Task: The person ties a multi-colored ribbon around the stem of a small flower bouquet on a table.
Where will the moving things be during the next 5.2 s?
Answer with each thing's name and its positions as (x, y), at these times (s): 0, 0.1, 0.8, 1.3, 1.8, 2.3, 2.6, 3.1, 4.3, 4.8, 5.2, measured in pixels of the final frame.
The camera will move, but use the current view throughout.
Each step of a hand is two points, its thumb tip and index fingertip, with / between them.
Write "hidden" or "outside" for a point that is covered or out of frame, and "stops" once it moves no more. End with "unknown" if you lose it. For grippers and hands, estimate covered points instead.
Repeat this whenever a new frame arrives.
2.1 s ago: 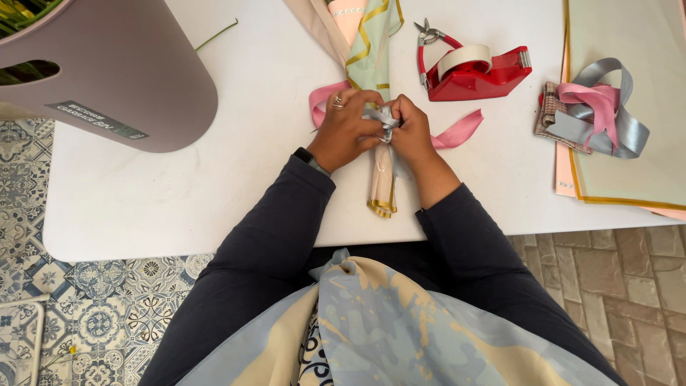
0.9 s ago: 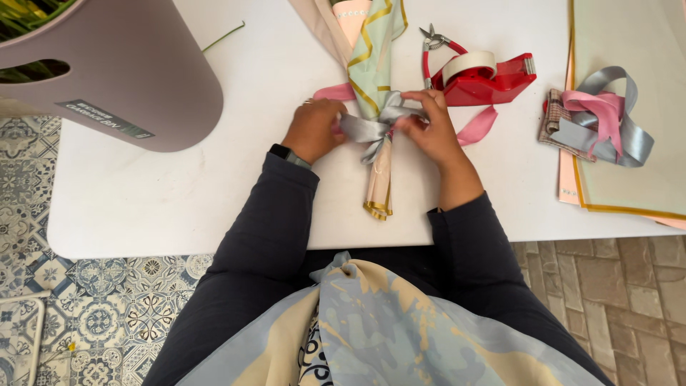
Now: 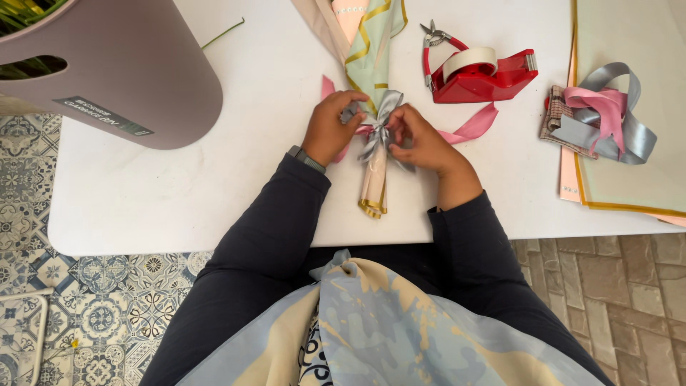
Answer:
silver satin ribbon: (378, 129) (373, 130) (371, 131) (364, 128) (376, 146) stops
pink satin ribbon: (450, 135) (450, 135) (450, 135) (450, 135) (394, 122) (379, 122) (372, 111) (376, 133) (383, 132) (374, 134) (374, 129)
left hand: (367, 118)/(370, 93) (358, 116)/(358, 91) (377, 110)/(379, 97) (380, 99)/(373, 96) (333, 155)/(329, 135) (362, 101)/(362, 106) (373, 117)/(378, 88) (381, 146)/(402, 118) (380, 148)/(382, 144) (366, 141)/(367, 136) (340, 159)/(341, 152)
right hand: (386, 148)/(389, 124) (393, 140)/(395, 132) (374, 150)/(378, 132) (364, 159)/(370, 158) (405, 134)/(404, 116) (414, 113)/(411, 116) (387, 114)/(385, 103) (377, 125)/(384, 106) (379, 120)/(395, 116) (389, 127)/(390, 124) (405, 107)/(410, 98)

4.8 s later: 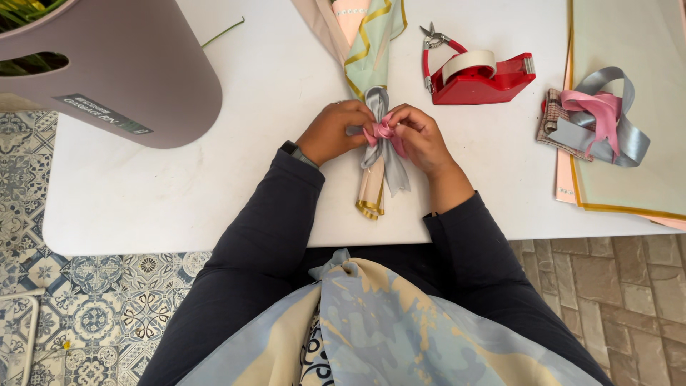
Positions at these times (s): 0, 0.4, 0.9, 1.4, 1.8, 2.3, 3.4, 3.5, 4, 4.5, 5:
silver satin ribbon: (382, 150) (382, 150) (382, 150) (382, 150) (382, 150) (382, 150) (370, 125) (370, 123) (378, 136) (370, 135) (369, 150)
pink satin ribbon: (383, 132) (380, 127) (380, 131) (378, 131) (384, 131) (380, 133) (371, 133) (372, 131) (380, 131) (372, 127) (370, 113)
left hand: (368, 140)/(369, 135) (342, 157)/(343, 151) (327, 158)/(334, 137) (365, 154)/(360, 152) (358, 175)/(354, 172) (349, 155)/(347, 149) (356, 119)/(339, 100) (347, 116)/(340, 110) (332, 126)/(335, 96) (361, 105)/(353, 100) (370, 132)/(369, 94)
right hand: (391, 126)/(392, 123) (406, 107)/(411, 98) (405, 109)/(409, 98) (383, 117)/(390, 111) (413, 99)/(418, 105) (394, 126)/(397, 116) (370, 115)/(383, 113) (374, 126)/(384, 121) (400, 141)/(395, 140) (380, 100)/(387, 93) (374, 118)/(365, 108)

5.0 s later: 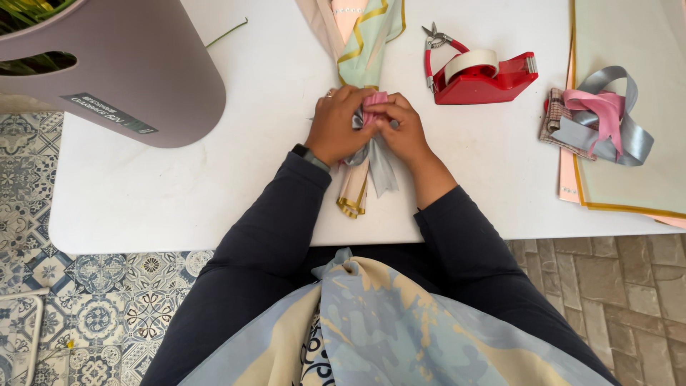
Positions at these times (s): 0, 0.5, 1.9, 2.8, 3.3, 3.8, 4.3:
paper-wrapped flower bouquet: (362, 61) (361, 59) (358, 66) (354, 60) (362, 65) (395, 63) (393, 71)
silver satin ribbon: (372, 147) (366, 144) (359, 142) (358, 151) (362, 147) (403, 130) (429, 140)
pink satin ribbon: (373, 109) (366, 124) (361, 136) (362, 117) (365, 133) (430, 126) (454, 127)
left hand: (373, 129)/(372, 91) (355, 105)/(351, 90) (347, 100)/(344, 101) (361, 121)/(360, 112) (359, 116)/(362, 92) (343, 95)/(348, 90) (282, 75)/(296, 70)
right hand: (377, 115)/(367, 105) (374, 137)/(387, 133) (371, 171)/(363, 172) (379, 110)/(387, 113) (344, 176)/(357, 151) (403, 164)/(441, 128) (441, 140)/(452, 127)

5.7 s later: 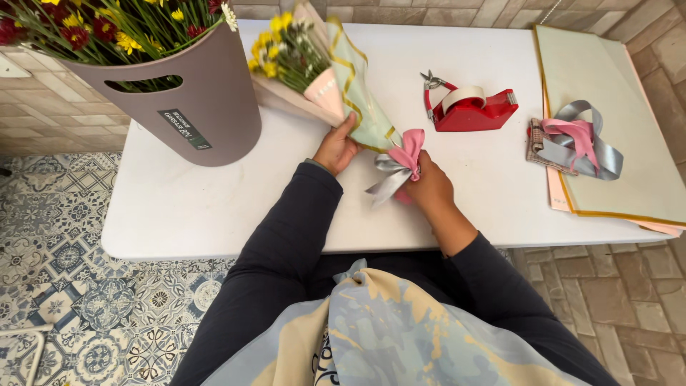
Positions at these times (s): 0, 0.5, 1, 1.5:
paper-wrapped flower bouquet: (348, 110) (358, 118) (353, 117) (366, 112)
silver satin ribbon: (390, 176) (420, 186) (404, 171) (406, 172)
pink satin ribbon: (409, 157) (435, 165) (420, 146) (428, 152)
left hand: (349, 113)/(356, 106) (361, 119)/(351, 118) (362, 122)/(353, 115) (376, 125)/(367, 118)
right hand: (402, 171)/(413, 155) (446, 200)/(451, 171) (423, 164)/(430, 143) (421, 162)/(428, 153)

